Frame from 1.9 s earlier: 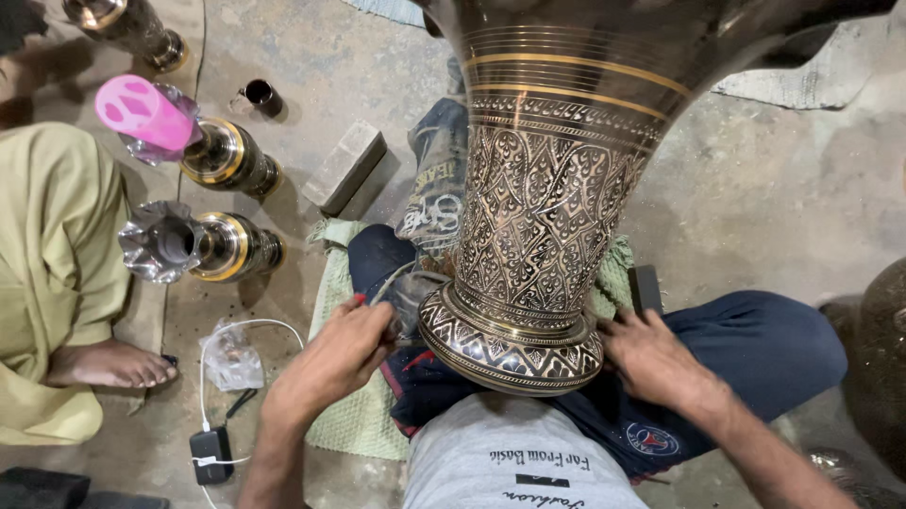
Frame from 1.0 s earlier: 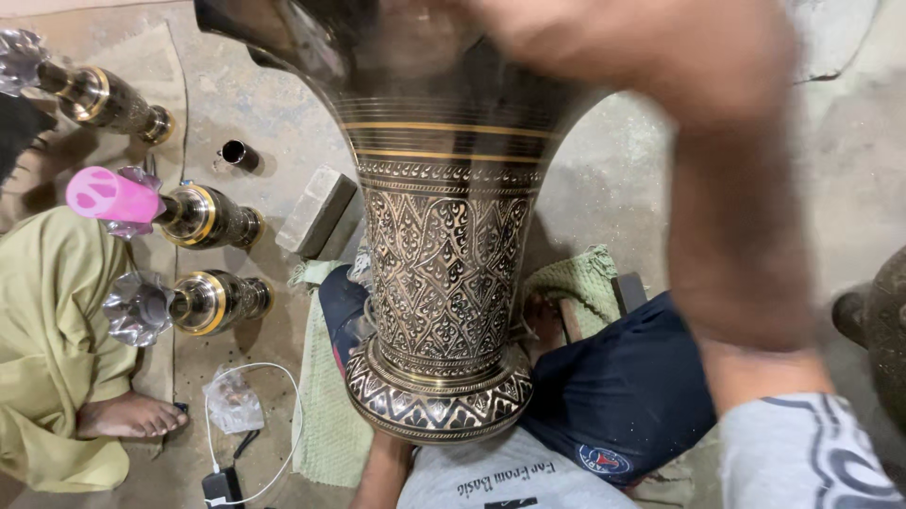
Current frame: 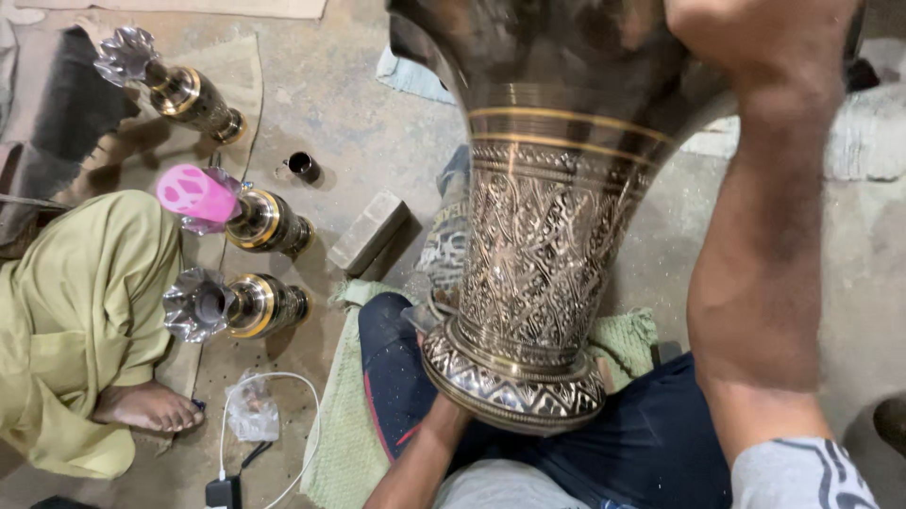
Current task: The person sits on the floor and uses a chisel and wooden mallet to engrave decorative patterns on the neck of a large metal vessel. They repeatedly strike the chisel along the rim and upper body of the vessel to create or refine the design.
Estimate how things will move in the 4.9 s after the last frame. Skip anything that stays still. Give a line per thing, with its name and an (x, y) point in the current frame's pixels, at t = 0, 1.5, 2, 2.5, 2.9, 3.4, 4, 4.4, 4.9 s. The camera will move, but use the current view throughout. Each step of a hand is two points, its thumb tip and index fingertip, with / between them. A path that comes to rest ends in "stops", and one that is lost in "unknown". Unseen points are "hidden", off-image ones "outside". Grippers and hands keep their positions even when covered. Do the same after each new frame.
large engraved metal vase neck with flared rim: (545, 219) (588, 239) (617, 135) (646, 61) (615, 121) (596, 108) (612, 132) (562, 213) (418, 369)
left hand: (457, 324)/(476, 328) (366, 23)/outside unknown
right hand: outside/(714, 4) outside outside outside outside outside outside outside (594, 492)/(640, 425)

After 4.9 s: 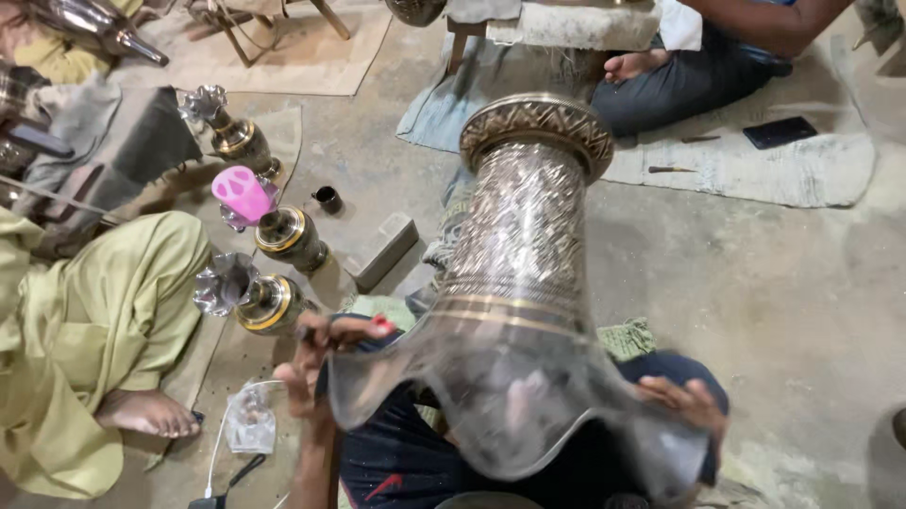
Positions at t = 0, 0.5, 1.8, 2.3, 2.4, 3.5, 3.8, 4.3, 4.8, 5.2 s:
large engraved metal vase neck with flared rim: (517, 297) (516, 348) (535, 369) stops
small steel chisel: (340, 334) (346, 382) (371, 321) (446, 225) (478, 194) (594, 194) (592, 194) (583, 191) (582, 199) (581, 206)
wooden stick mallet: hidden hidden hidden hidden (732, 407) (748, 197) (654, 197) (675, 200) (637, 212) (634, 213)
left hand: (275, 370)/(330, 339) (293, 410)/(337, 382) (375, 325)/(376, 302) (449, 240)/(449, 211) (485, 213)/(481, 177) (582, 208)/(597, 173) (579, 212)/(593, 177) (575, 209)/(586, 175) (573, 212)/(582, 184) (571, 218)/(582, 187)
right hand: (670, 452)/(700, 386) (694, 500)/(667, 431) (724, 489)/(744, 491) (715, 478)/(720, 473) (742, 473)/(745, 462) (809, 332)/(819, 320) (748, 287)/(757, 276) (744, 281)/(763, 262) (723, 275)/(743, 257) (702, 264)/(728, 251)

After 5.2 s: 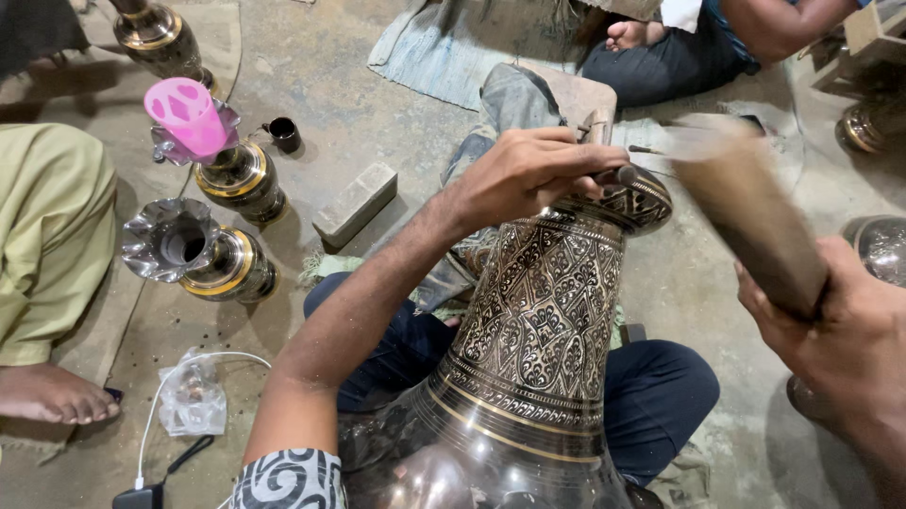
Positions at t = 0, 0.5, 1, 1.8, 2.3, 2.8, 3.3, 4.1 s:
small steel chisel: (613, 177) (623, 171) (616, 178) (607, 190) (602, 197) hidden hidden (543, 170)
wooden stick mallet: (750, 219) (729, 214) (758, 230) (680, 251) (735, 281) (679, 259) (645, 267) (693, 219)
left hand: (592, 188)/(623, 153) (596, 190)/(619, 160) (592, 194)/(616, 163) (585, 203)/(616, 176) (582, 203)/(603, 179) (568, 201)/(586, 185) (560, 208)/(576, 200) (564, 188)/(553, 151)
right hand: (747, 270)/(781, 259) (743, 298)/(773, 273) (720, 296)/(749, 267) (729, 320)/(751, 301) (717, 309)/(761, 273) (719, 306)/(750, 285) (718, 312)/(740, 300) (752, 315)/(773, 246)

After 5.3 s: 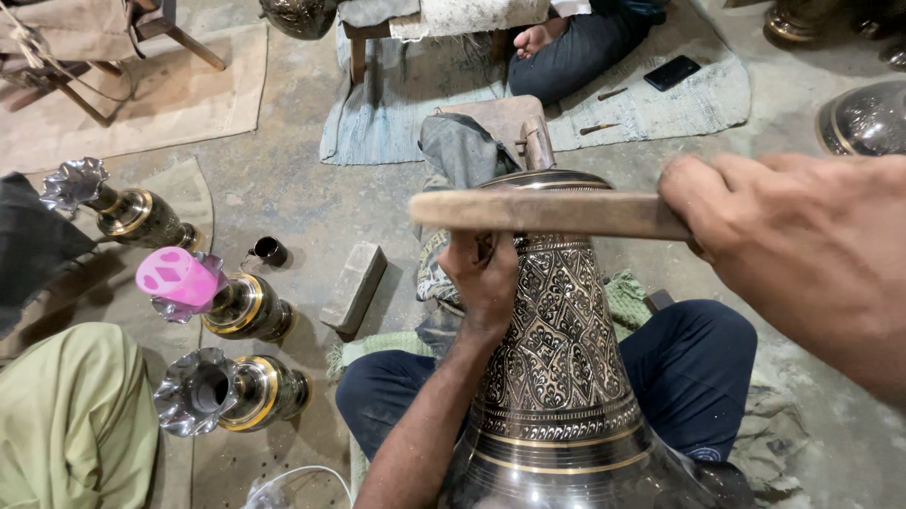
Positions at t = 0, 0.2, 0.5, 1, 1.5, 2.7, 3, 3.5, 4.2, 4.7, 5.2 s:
small steel chisel: (484, 246) (480, 251) hidden hidden hidden (499, 237) (503, 239) (509, 244) (535, 194) hidden hidden
wooden stick mallet: (566, 213) (560, 221) (529, 229) (527, 232) (567, 232) (571, 289) (593, 261) (589, 321) (704, 195) (665, 225) (596, 216)
left hand: (503, 215)/(496, 200) (502, 213)/(489, 193) (513, 218)/(501, 201) (510, 227)/(507, 204) (517, 223)/(510, 207) (533, 238)/(528, 211) (532, 239)/(524, 208) (536, 232)/(532, 214) (553, 207)/(543, 175) (526, 210)/(520, 186) (519, 218)/(522, 216)
right hand: (695, 202)/(718, 195) (688, 216)/(712, 197) (669, 236)/(699, 209) (658, 229)/(676, 200) (697, 218)/(720, 208) (701, 278)/(715, 243) (728, 276)/(758, 258) (699, 280)/(720, 254) (749, 300)/(758, 229) (743, 287)/(751, 228) (713, 283)/(709, 205)

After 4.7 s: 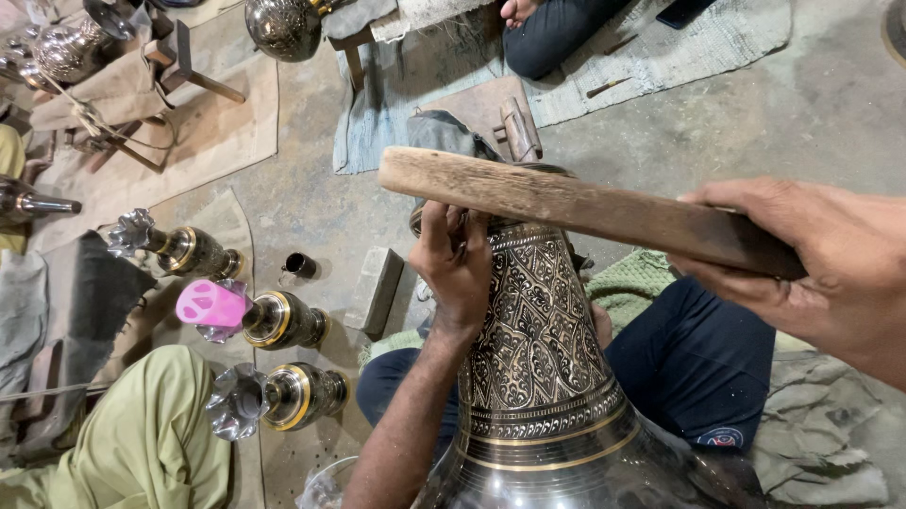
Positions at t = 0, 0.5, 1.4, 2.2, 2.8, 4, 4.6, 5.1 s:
small steel chisel: hidden hidden (466, 207) (474, 217) (480, 220) (488, 226) stops
wooden stick mallet: (595, 209) (525, 210) (530, 238) (520, 261) (553, 267) (558, 295) (556, 298) (560, 265)
left hand: (474, 210)/(458, 189) (475, 216)/(477, 215) (491, 225)/(472, 199) (502, 221)/(500, 211) (510, 231)/(502, 206) (509, 235)/(498, 201) (509, 229)/(505, 201) (514, 228)/(509, 207)
right hand: (688, 266)/(688, 199) (663, 263)/(639, 180) (659, 237)/(667, 210) (666, 256)/(667, 228) (673, 264)/(674, 214) (665, 250)/(686, 239) (668, 250)/(690, 240) (683, 256)/(710, 251)

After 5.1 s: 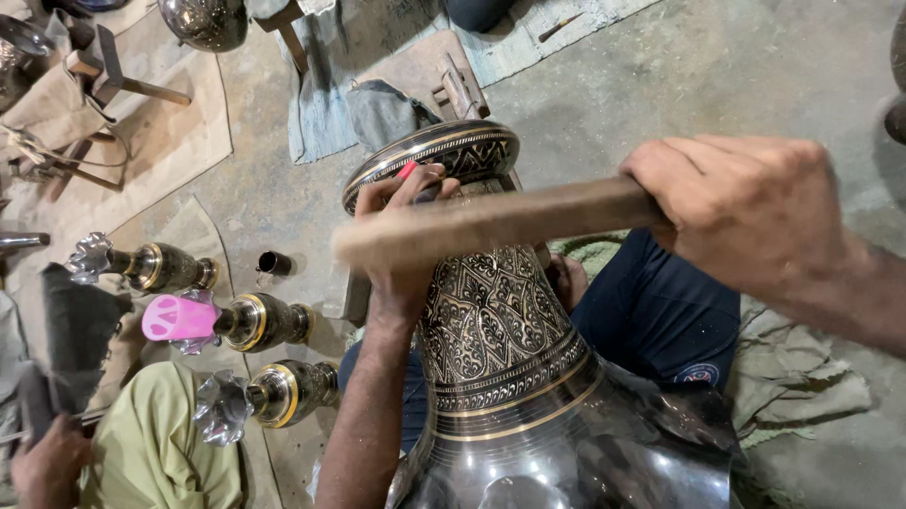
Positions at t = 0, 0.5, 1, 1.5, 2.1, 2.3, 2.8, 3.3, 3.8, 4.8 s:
small steel chisel: (426, 195) (436, 209) (343, 145) (469, 118) (478, 124) hidden hidden hidden hidden (500, 169)
wooden stick mallet: (507, 223) (528, 242) (593, 132) (642, 95) (593, 89) (557, 128) (547, 148) (537, 149) (548, 164) (583, 208)
left hand: (448, 193)/(437, 173) (446, 193)/(446, 173) (379, 153)/(348, 125) (483, 133)/(466, 91) (486, 132)/(478, 108) (482, 143)/(478, 127) (475, 165)/(474, 150) (474, 167)/(476, 153) (480, 175)/(488, 161) (491, 175)/(491, 148)
right hand: (630, 193)/(659, 181) (643, 182)/(668, 175) (661, 198)/(669, 164) (692, 186)/(700, 139) (699, 168)/(678, 122) (679, 166)/(675, 113) (670, 161)/(679, 137) (659, 184)/(661, 143) (661, 156)/(668, 134) (663, 161)/(667, 146)

